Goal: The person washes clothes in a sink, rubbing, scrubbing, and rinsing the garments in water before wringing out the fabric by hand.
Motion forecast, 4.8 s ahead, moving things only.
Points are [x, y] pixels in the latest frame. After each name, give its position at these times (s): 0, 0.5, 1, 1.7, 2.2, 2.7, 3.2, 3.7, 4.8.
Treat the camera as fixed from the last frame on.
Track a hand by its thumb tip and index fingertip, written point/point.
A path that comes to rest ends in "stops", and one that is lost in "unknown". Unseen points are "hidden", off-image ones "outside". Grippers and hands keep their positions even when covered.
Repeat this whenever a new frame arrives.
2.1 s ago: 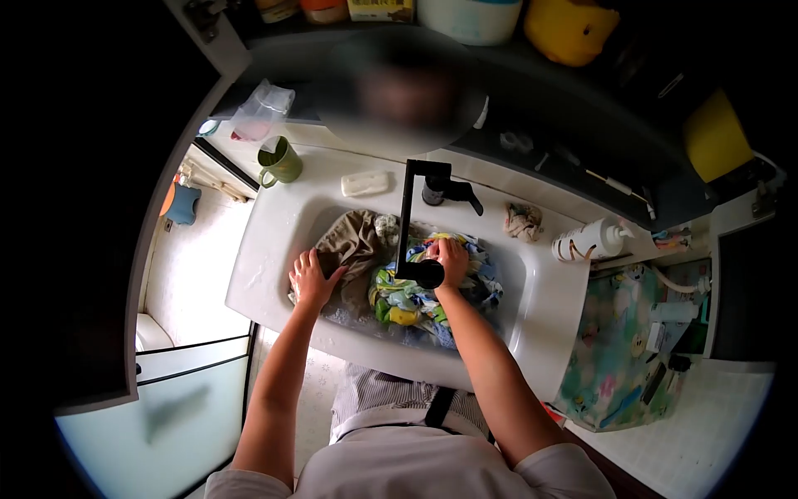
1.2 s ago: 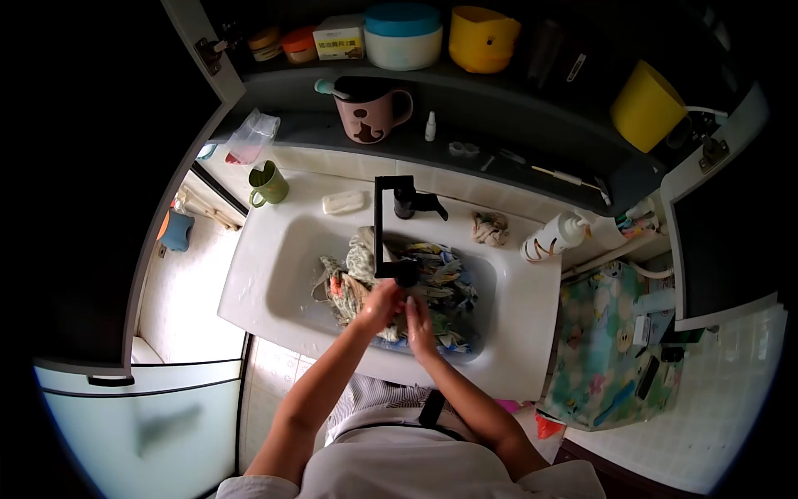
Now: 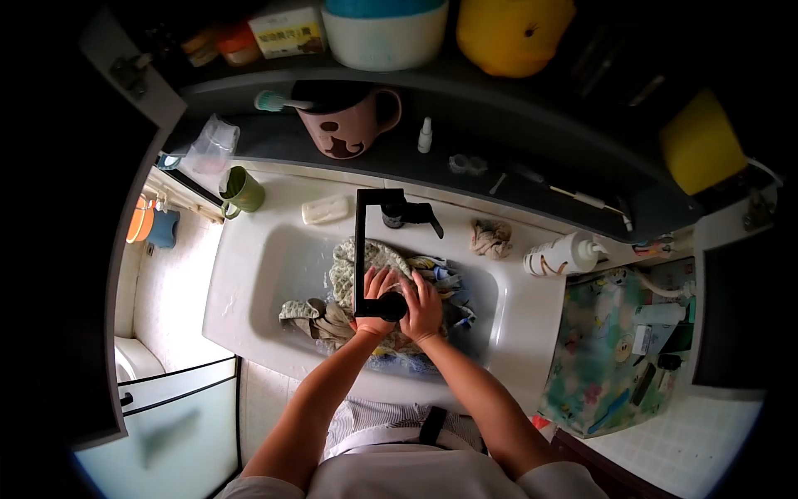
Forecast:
khaki garment with patterned lining: [349, 297] [346, 287] [374, 299] [351, 325] [337, 331] [348, 310] [339, 307] [374, 314] [330, 316]
blue floral garment: [443, 306] [447, 305] [446, 301] [442, 330] [439, 321] [445, 301] [444, 307] [448, 315] [430, 343]
yellow and green print garment: hidden [378, 330] [363, 344] stops
left hand: [398, 296]/[394, 272] [392, 286]/[389, 271] [355, 251]/[333, 253] [407, 352]/[403, 344] [380, 310]/[376, 294] [403, 302]/[400, 287] [389, 276]/[390, 271] [401, 262]/[370, 249] [389, 304]/[385, 277]
right hand: [404, 303]/[404, 277] [399, 290]/[403, 279] [454, 328]/[454, 323] [395, 294]/[400, 280] [396, 323]/[395, 308] [400, 319]/[402, 301] [392, 295]/[395, 284] [452, 277]/[475, 271] [386, 372]/[385, 363]

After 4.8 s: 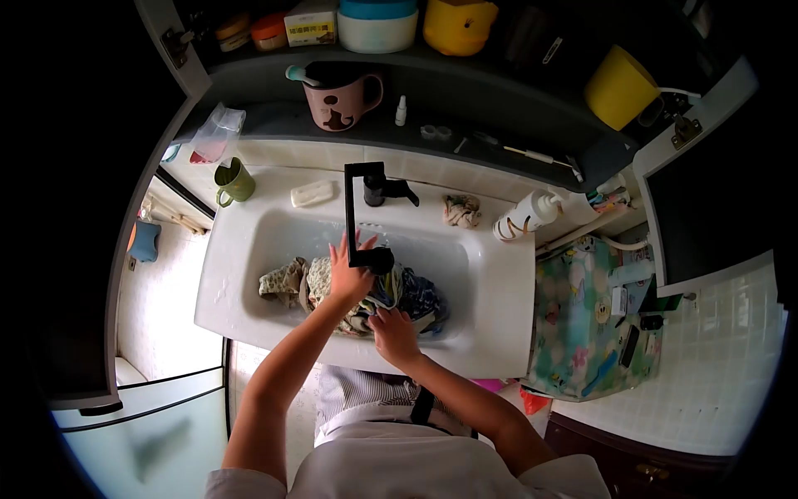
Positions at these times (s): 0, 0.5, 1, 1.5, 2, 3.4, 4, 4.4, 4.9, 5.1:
khaki garment with patterned lining: [322, 282] [320, 285] [320, 282] [323, 283] [319, 279] [319, 268] [305, 281] stops
blue floral garment: [415, 301] [416, 296] [415, 283] [417, 282] [413, 280] [426, 280] [405, 285] stops
left hand: [375, 266]/[370, 243] [374, 277]/[372, 261] [385, 259]/[384, 250] [386, 244]/[383, 239] [386, 297]/[365, 266] [325, 300]/[326, 269] [367, 282]/[362, 273] [383, 267]/[377, 258] [382, 268]/[376, 263] [384, 257]/[382, 251]
right hand: [376, 332]/[375, 323] [379, 265]/[386, 258] [389, 253]/[392, 251] [393, 240]/[395, 240] [418, 300]/[430, 291] [445, 292]/[445, 260] [380, 317]/[380, 304] [390, 264]/[395, 259] [390, 269]/[392, 262] [393, 261]/[396, 257]

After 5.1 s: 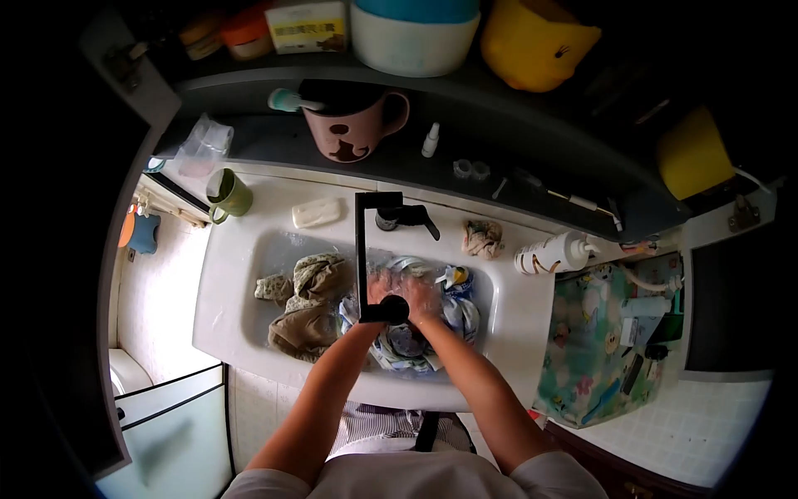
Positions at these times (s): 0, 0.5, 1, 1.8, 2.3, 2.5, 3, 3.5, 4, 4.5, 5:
blue floral garment: [418, 322] [417, 324] [406, 321] [424, 318] [426, 315] [425, 322] [411, 325] [457, 340] [519, 342] [515, 366] [478, 347]
left hand: [395, 284]/[393, 277] [378, 346]/[369, 312] [307, 317]/[301, 307] [346, 292]/[339, 260] [339, 286]/[339, 257] [348, 314]/[343, 284] [399, 385]/[387, 325] [456, 365]/[445, 330] [478, 306]/[482, 286] [498, 328]/[525, 308] [474, 382]/[487, 352]
right hand: [405, 289]/[409, 284] [384, 345]/[400, 312] [388, 355]/[403, 334] [365, 311]/[391, 272] [376, 303]/[388, 273] [385, 325]/[413, 287] [428, 327]/[431, 313] [474, 399]/[478, 341] [555, 401]/[559, 355] [479, 396]/[540, 348] [489, 337]/[486, 300]

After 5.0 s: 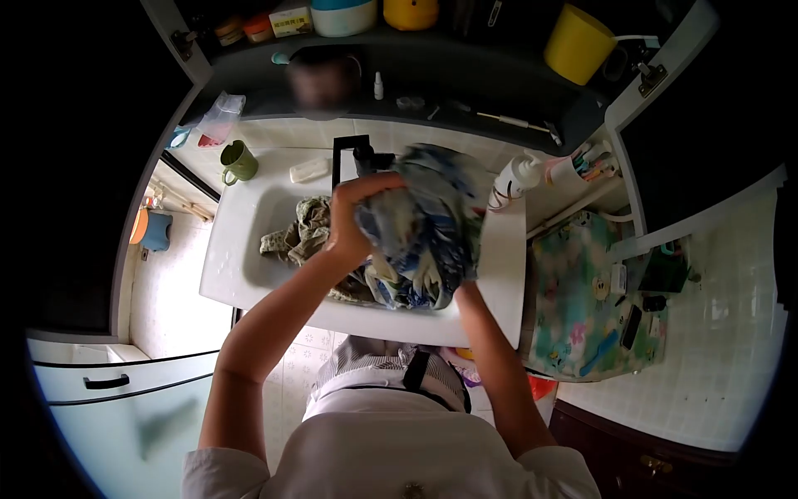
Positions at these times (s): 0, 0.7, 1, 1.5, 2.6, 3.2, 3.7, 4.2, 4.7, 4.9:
blue floral garment: [421, 225] [447, 245] [451, 246] [456, 256] [430, 232] [467, 220] [483, 216] [514, 244] [497, 269] [496, 270]
left hand: [401, 220]/[403, 186] [377, 305]/[377, 261] [362, 274]/[392, 294] [421, 257]/[433, 253] [426, 197]/[438, 183] [410, 306]/[366, 207] [489, 270]/[460, 213] [501, 286]/[477, 235] [467, 300]/[462, 263] [462, 306]/[460, 262]
right hand: [442, 234]/[441, 210] [470, 210]/[476, 183] [476, 209]/[485, 182] [490, 234]/[497, 207] [469, 204]/[471, 182] [543, 181]/[537, 170] [522, 179]/[536, 153] [552, 219]/[552, 207] [519, 267]/[518, 256] [515, 275]/[518, 254]

